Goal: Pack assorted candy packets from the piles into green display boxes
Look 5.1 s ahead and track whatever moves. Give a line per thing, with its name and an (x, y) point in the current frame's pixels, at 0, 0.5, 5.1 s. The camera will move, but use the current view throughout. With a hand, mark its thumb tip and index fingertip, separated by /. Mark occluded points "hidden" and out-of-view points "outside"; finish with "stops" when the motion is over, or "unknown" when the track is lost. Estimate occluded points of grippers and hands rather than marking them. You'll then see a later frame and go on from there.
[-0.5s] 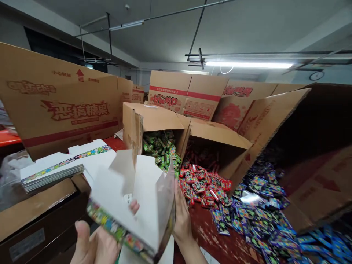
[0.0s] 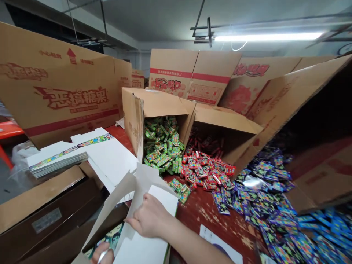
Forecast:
white folding cardboard display box: (137, 224) (132, 241) hidden
right hand: (127, 217)/(138, 222) (146, 222)/(137, 207) unknown

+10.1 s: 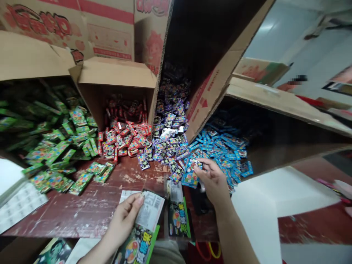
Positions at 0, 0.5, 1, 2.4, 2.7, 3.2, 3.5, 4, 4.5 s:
green printed candy pouch: (142, 229) (137, 237) (132, 231) (138, 229) (136, 225) (129, 230) (131, 234) (130, 238) (128, 239)
blue candy packet: (192, 174) (158, 179) (138, 191) hidden hidden hidden hidden hidden hidden
red candy packet: hidden hidden hidden hidden hidden (157, 162) (147, 175) (142, 192) (142, 173)
left hand: (143, 198)/(147, 195) (137, 200)/(145, 201) (132, 203)/(136, 199) (144, 208)/(134, 196) (141, 206)/(133, 201) (133, 201)/(126, 194) (138, 205)/(130, 197) (136, 205)/(127, 196) (136, 204)/(125, 196)
right hand: (193, 167)/(193, 161) (156, 172)/(154, 171) (137, 200)/(141, 198) (146, 196)/(145, 195) (146, 152)/(145, 151) (159, 166)/(160, 161) (149, 174)/(152, 165) (134, 190)/(135, 181) (136, 183)/(143, 181)

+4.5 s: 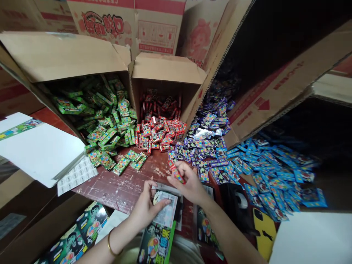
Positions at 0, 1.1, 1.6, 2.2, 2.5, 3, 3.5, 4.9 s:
green printed candy pouch: (158, 229) (143, 221) (158, 231) (154, 232) (154, 234) (156, 232) (154, 233) (152, 233)
green candy packet: hidden (143, 154) (170, 189) (162, 194) (164, 196) (164, 194) hidden hidden
left hand: (167, 199)/(156, 189) (144, 192)/(137, 189) (164, 200)/(154, 189) (160, 199)/(155, 192) (162, 202)/(158, 193) (160, 201)/(155, 185) (158, 200)/(156, 193) (154, 192)/(153, 193)
right hand: (169, 180)/(177, 179) (148, 158)/(148, 149) (159, 185)/(159, 178) (168, 202)/(171, 195) (170, 202)/(177, 198) (170, 203)/(179, 200) (170, 200)/(171, 193) (162, 182)/(162, 182)

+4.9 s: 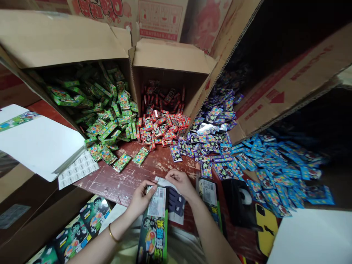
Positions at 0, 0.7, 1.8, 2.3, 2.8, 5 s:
green printed candy pouch: (154, 224) (154, 226) hidden hidden (157, 198) outside
right hand: (164, 176)/(164, 176) (164, 178)/(166, 165) unknown

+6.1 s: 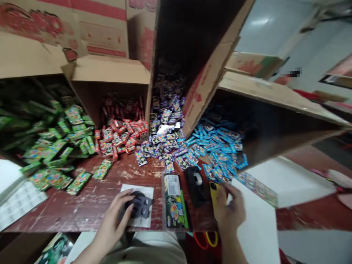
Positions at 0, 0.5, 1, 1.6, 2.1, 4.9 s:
green printed candy pouch: (175, 202) (178, 209) (179, 206) (168, 205) (160, 216) (133, 199)
left hand: (132, 206)/(135, 198) (170, 254)/(177, 223) (169, 237)/(178, 216) (160, 200)/(166, 209) (146, 209)/(148, 214) (121, 187)/(127, 184)
right hand: (216, 188)/(216, 184) (168, 184)/(169, 175) (175, 188)/(179, 183) (170, 199)/(171, 193) (163, 203)/(158, 208) (196, 161)/(198, 157)

